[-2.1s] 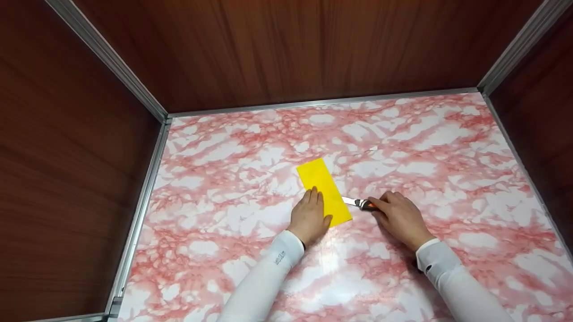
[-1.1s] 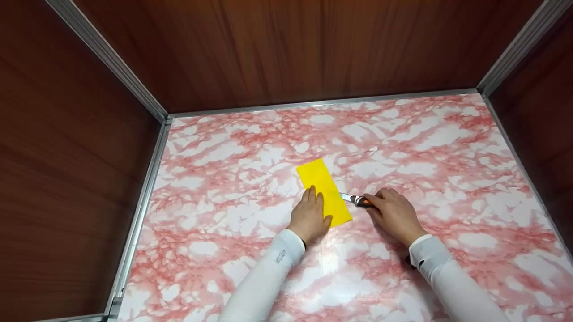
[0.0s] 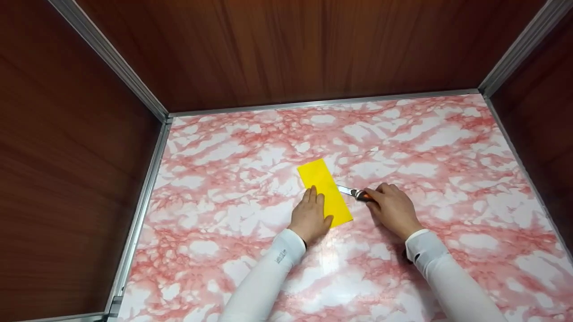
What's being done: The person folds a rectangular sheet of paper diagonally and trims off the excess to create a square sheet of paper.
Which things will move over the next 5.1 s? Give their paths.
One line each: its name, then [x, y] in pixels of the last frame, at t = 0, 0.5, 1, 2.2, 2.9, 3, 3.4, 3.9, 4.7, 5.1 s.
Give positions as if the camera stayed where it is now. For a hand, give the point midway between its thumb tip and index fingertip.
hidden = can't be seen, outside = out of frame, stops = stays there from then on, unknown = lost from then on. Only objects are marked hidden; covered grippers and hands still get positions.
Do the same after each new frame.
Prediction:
black and orange utility knife: [364, 196] [364, 198] [362, 199] [371, 196] [360, 190] [359, 189] [358, 188] [369, 186] [361, 184] [355, 181]
right hand: [369, 194] [370, 196] [367, 198] [376, 195] [366, 189] [364, 188] [362, 186] [372, 184] [365, 182] [359, 179]

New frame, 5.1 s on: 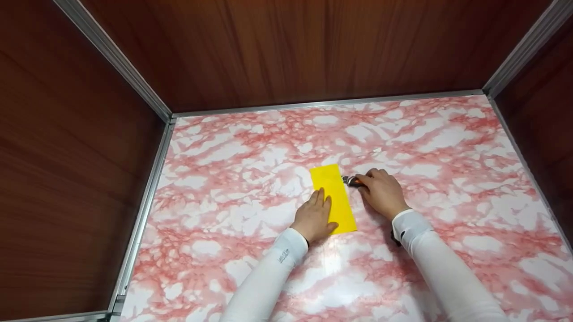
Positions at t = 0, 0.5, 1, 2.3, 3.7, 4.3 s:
black and orange utility knife: [357, 182] [361, 178] [375, 175] [425, 178] [428, 181] [428, 181]
right hand: [362, 180] [366, 177] [380, 173] [429, 177] [333, 208] [336, 209]

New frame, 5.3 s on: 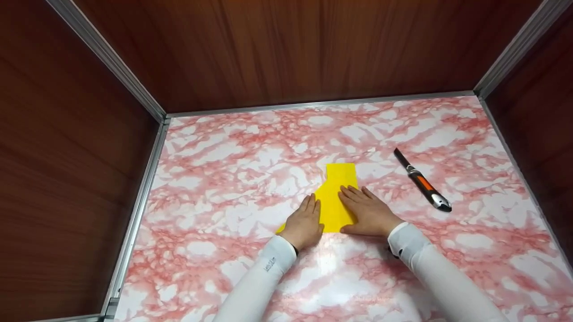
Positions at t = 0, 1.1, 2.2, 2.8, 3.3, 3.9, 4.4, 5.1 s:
yellow paper sheet: [324, 207] [328, 207] [328, 207] [328, 206] [333, 200] [336, 205] [333, 196] [325, 192]
yellow paper strip: [345, 196] hidden [385, 194] stops

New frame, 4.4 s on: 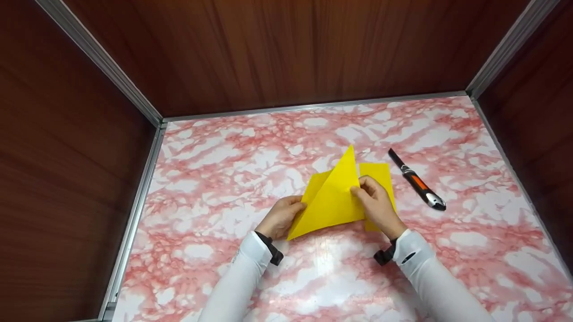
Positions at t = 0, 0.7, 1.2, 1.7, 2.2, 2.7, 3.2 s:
left hand: [316, 198] [290, 186] [291, 187] [291, 189] [291, 190] [291, 185] [319, 208]
right hand: [357, 185] [358, 188] [357, 195] [356, 196] [353, 185] [339, 188] [338, 188]

